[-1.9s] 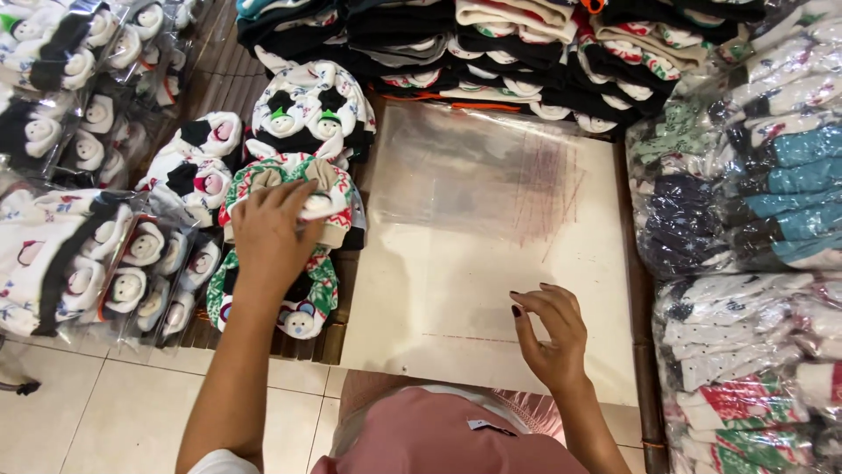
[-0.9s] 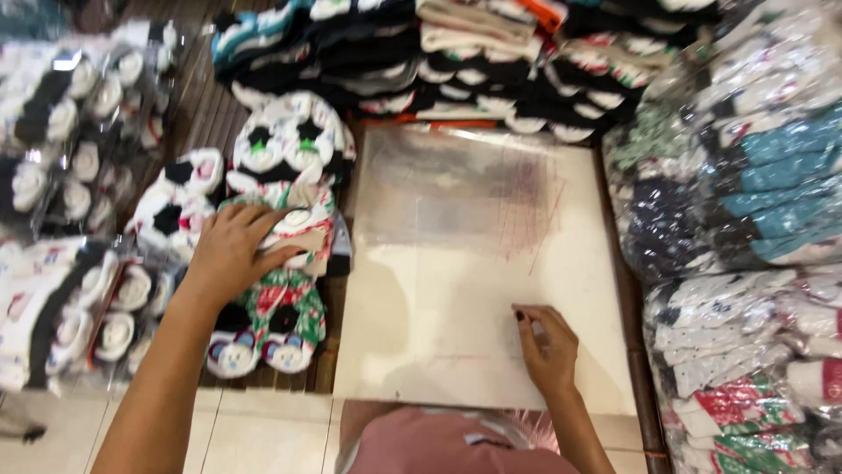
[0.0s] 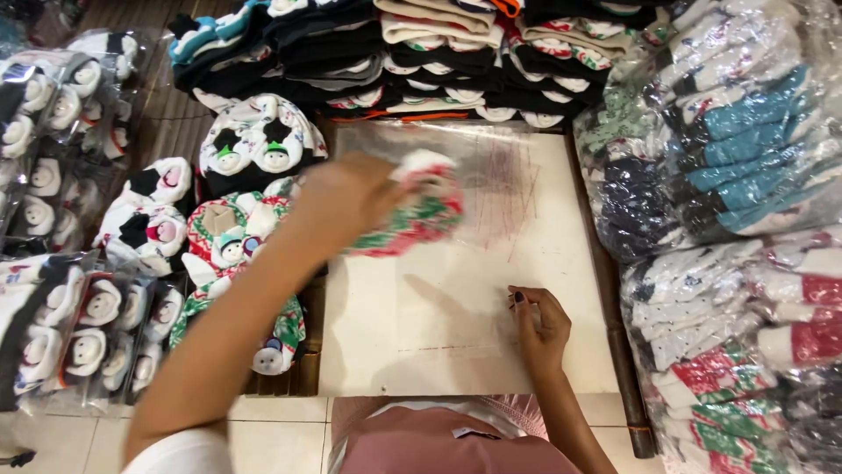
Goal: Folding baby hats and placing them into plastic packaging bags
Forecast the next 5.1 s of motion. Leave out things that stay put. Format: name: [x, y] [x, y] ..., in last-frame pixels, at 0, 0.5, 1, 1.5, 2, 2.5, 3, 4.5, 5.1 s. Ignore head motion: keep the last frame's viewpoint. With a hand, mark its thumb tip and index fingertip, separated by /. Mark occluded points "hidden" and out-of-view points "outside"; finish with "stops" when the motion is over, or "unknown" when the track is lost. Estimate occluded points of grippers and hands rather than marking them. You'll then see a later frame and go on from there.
red, green and white baby hat with ears: [410, 213] [463, 250] [470, 252] [470, 234] [473, 234] [472, 247] [470, 246] [466, 238] [456, 246]
green patterned snowman bootie: [429, 184] [499, 256] [531, 243] [559, 246] [477, 267] [489, 293] [490, 292] [497, 283] [488, 288]
green patterned snowman bootie: [368, 239] [436, 248] [435, 246] [432, 231] [436, 224] [439, 253] [438, 261] hidden hidden
left hand: [406, 188]/[384, 186] [467, 302]/[464, 260] [455, 293]/[455, 264] [448, 250]/[447, 230] [452, 252]/[456, 232] [455, 286]/[456, 255] [443, 290]/[434, 247] [447, 263]/[445, 249] [421, 278]/[429, 260]
right hand: [521, 297]/[511, 297] [502, 297]/[507, 274] [553, 259]/[548, 254] [539, 279]/[544, 270] [463, 291]/[462, 282] [489, 314]/[506, 290] [472, 309]/[486, 276] [437, 286]/[441, 270] [427, 300]/[424, 290]

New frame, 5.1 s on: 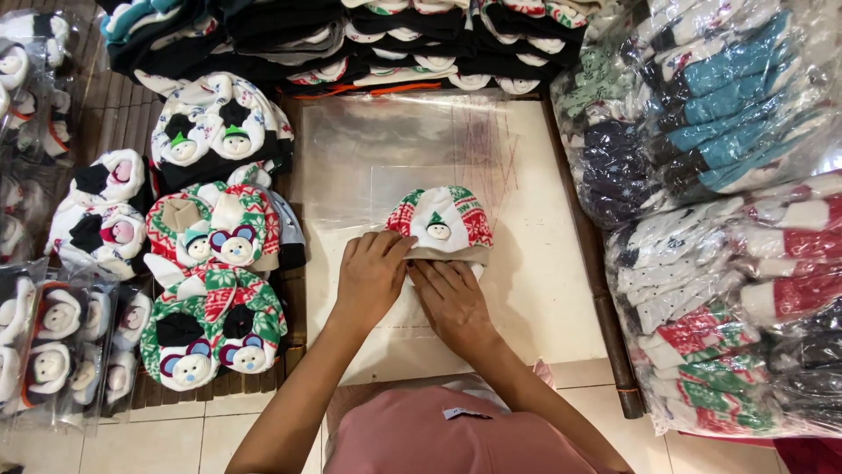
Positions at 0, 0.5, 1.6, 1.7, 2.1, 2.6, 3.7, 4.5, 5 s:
green patterned snowman bootie: [474, 269] [463, 275] [472, 280] [472, 280] [472, 280] [472, 280] [471, 262] [469, 290] [469, 290]
left hand: [406, 260]/[413, 240] [411, 271]/[396, 230] [395, 295]/[366, 276] [390, 307]/[353, 289] [387, 384]/[358, 339] [414, 281]/[413, 253] [432, 253]/[433, 240] [435, 280]/[436, 268] [437, 279]/[437, 271]
right hand: [412, 282]/[409, 273] [480, 280]/[496, 249] [654, 309]/[738, 307] [684, 333]/[778, 327] [597, 302]/[646, 279] [500, 288]/[515, 262] [442, 284]/[450, 277] [441, 190]/[454, 209] [466, 179]/[462, 165]

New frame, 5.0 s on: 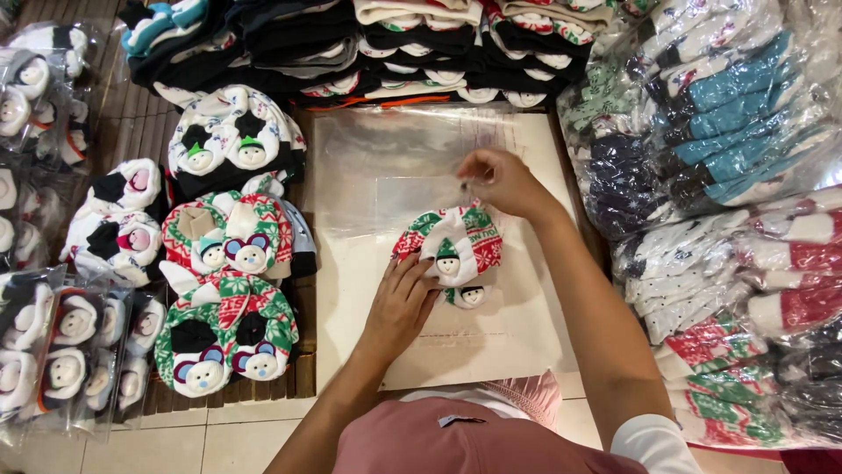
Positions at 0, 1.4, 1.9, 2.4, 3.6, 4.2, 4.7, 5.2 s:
red, green and white baby hat with ears: [449, 244] [439, 239] [437, 248] [436, 247] [436, 263] [434, 259] [425, 256] [435, 255]
left hand: [437, 290]/[437, 283] [466, 282]/[464, 244] [465, 293]/[472, 265] [464, 294]/[470, 267] [464, 307]/[466, 277] [408, 309]/[402, 268] [405, 314]/[401, 276] [399, 308]/[402, 281]
right hand: [465, 191]/[461, 177] [453, 210]/[453, 216] [433, 204]/[435, 206] [448, 207]/[442, 181] [458, 212]/[459, 192] [442, 203]/[445, 184] [399, 202]/[398, 179] [478, 329]/[475, 307]

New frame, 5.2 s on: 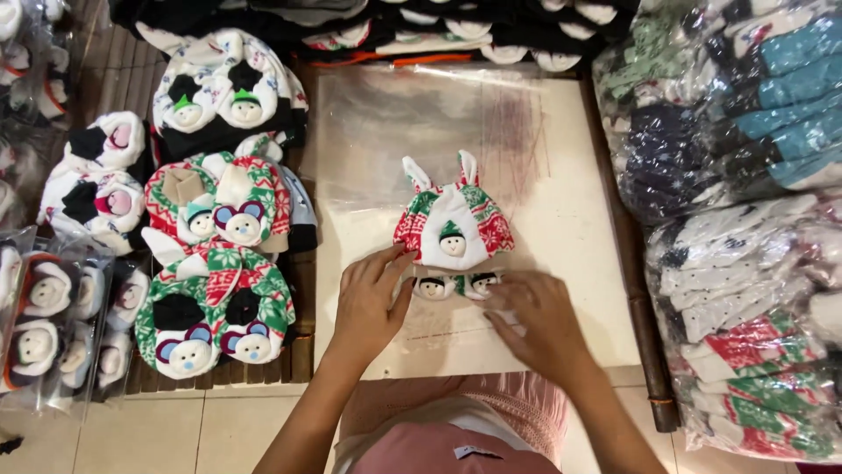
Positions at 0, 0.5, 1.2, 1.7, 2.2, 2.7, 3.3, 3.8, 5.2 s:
red, green and white baby hat with ears: [453, 228] [457, 220] [458, 229] [453, 227] [449, 227] [450, 215] [453, 229] [448, 231] [552, 234]
green patterned snowman bootie: [482, 283] [488, 276] [481, 280] [474, 283] [466, 283] [473, 286] [473, 286] [473, 288] [544, 294]
clear plastic packaging bag: [450, 261] [450, 261] [450, 261] [450, 261] [450, 261] [450, 261] [450, 261] [450, 261] [454, 282]
left hand: [410, 282]/[415, 253] [469, 254]/[481, 229] [441, 250]/[453, 227] [446, 285]/[458, 242] [449, 275]/[448, 241] [447, 225]/[446, 193] [408, 239]/[389, 216] [423, 252]/[389, 246] [424, 338]/[426, 286]
right hand: [493, 310]/[492, 286] [499, 291]/[497, 271] [437, 294]/[437, 288] [477, 281]/[478, 237] [465, 288]/[464, 241] [458, 232]/[460, 196] [517, 230]/[533, 221] [477, 251]/[508, 254] [555, 276]/[565, 261]

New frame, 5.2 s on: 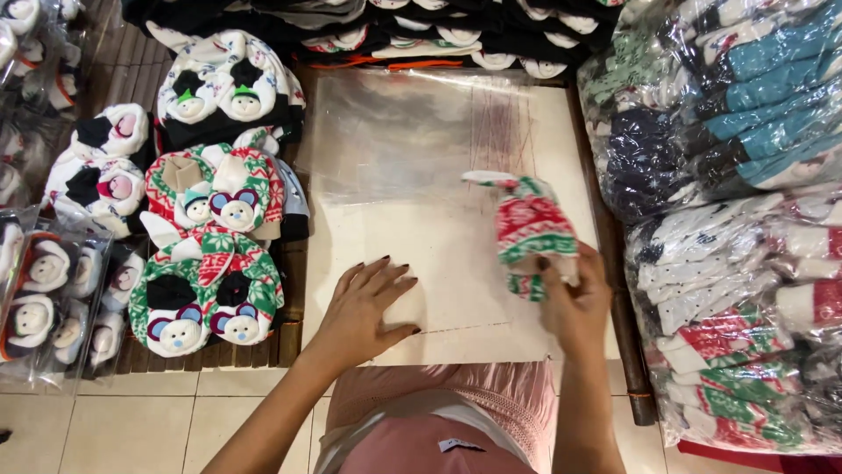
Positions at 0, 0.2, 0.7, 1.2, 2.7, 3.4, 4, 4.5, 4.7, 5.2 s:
red, green and white baby hat with ears: [534, 230] [575, 244] [580, 267] [581, 269] [474, 295] [484, 306] [511, 271] [490, 283] [474, 282] [459, 270]
green patterned snowman bootie: [526, 284] [562, 304] [569, 325] [569, 330] [523, 332] [541, 342] [524, 332] [534, 330] [519, 325] [493, 323]
clear plastic packaging bag: [441, 263] [440, 256] [431, 232] [409, 196] [446, 239] [450, 228] [450, 222] [448, 218] [434, 217] [421, 211]
left hand: [413, 331]/[415, 281] [407, 316]/[412, 287] [411, 299]/[415, 290] [427, 249]/[411, 214] [420, 250]/[424, 226] [415, 249]/[430, 237] [415, 251]/[427, 239] [415, 255]/[429, 237] [427, 269]/[439, 248] [437, 275]/[451, 258]
right hand: [538, 270]/[547, 256] [576, 288]/[587, 274] [593, 308]/[602, 290] [593, 314]/[603, 293] [504, 352]/[501, 321] [517, 354]/[511, 326] [534, 312]/[530, 284] [503, 337]/[506, 309] [494, 330]/[498, 301] [475, 323]/[482, 292]

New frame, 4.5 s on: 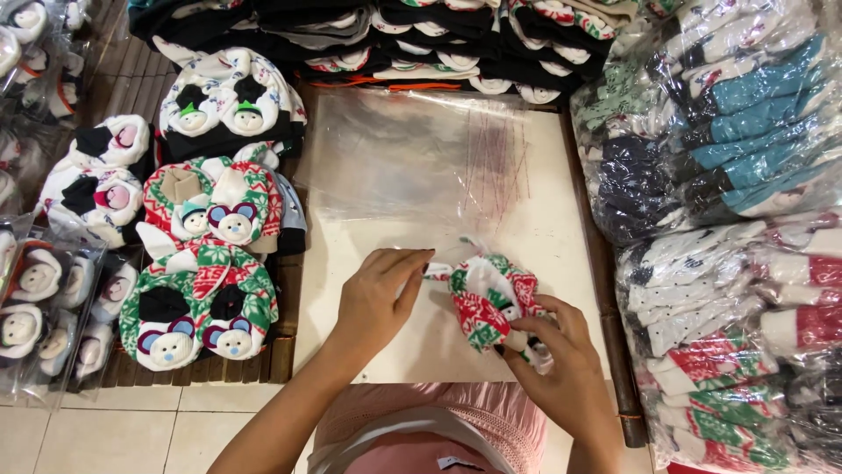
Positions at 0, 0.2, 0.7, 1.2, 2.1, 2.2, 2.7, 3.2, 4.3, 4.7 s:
red, green and white baby hat with ears: [492, 300] [476, 299] [461, 286] [452, 267] [481, 272] [489, 264] [456, 273] [446, 281] [442, 262] [444, 258]
green patterned snowman bootie: [537, 350] [522, 345] [496, 342] [485, 341] [467, 339] [472, 333] [470, 330] [476, 336] [462, 308] [464, 305]
green patterned snowman bootie: hidden hidden hidden hidden [495, 339] [500, 333] [445, 318] [441, 342] [409, 300] [416, 299]
clear plastic packaging bag: [454, 237] [440, 235] [429, 229] [429, 228] [462, 226] [470, 223] [435, 243] [441, 255] [448, 225] [445, 228]
left hand: [418, 271]/[432, 253] [430, 285]/[442, 265] [441, 293]/[455, 276] [469, 326]/[487, 306] [468, 354]/[451, 283] [455, 356]/[437, 281] [413, 323]/[390, 275] [430, 344]/[392, 269] [404, 319]/[388, 271] [404, 322]/[385, 273]
right hand: [504, 356]/[508, 328] [495, 348]/[500, 319] [476, 341]/[484, 310] [473, 332]/[486, 297] [520, 311]/[500, 289] [524, 312]/[512, 292] [452, 328]/[473, 290] [474, 352]/[485, 313] [490, 324]/[499, 281] [498, 318]/[517, 275]

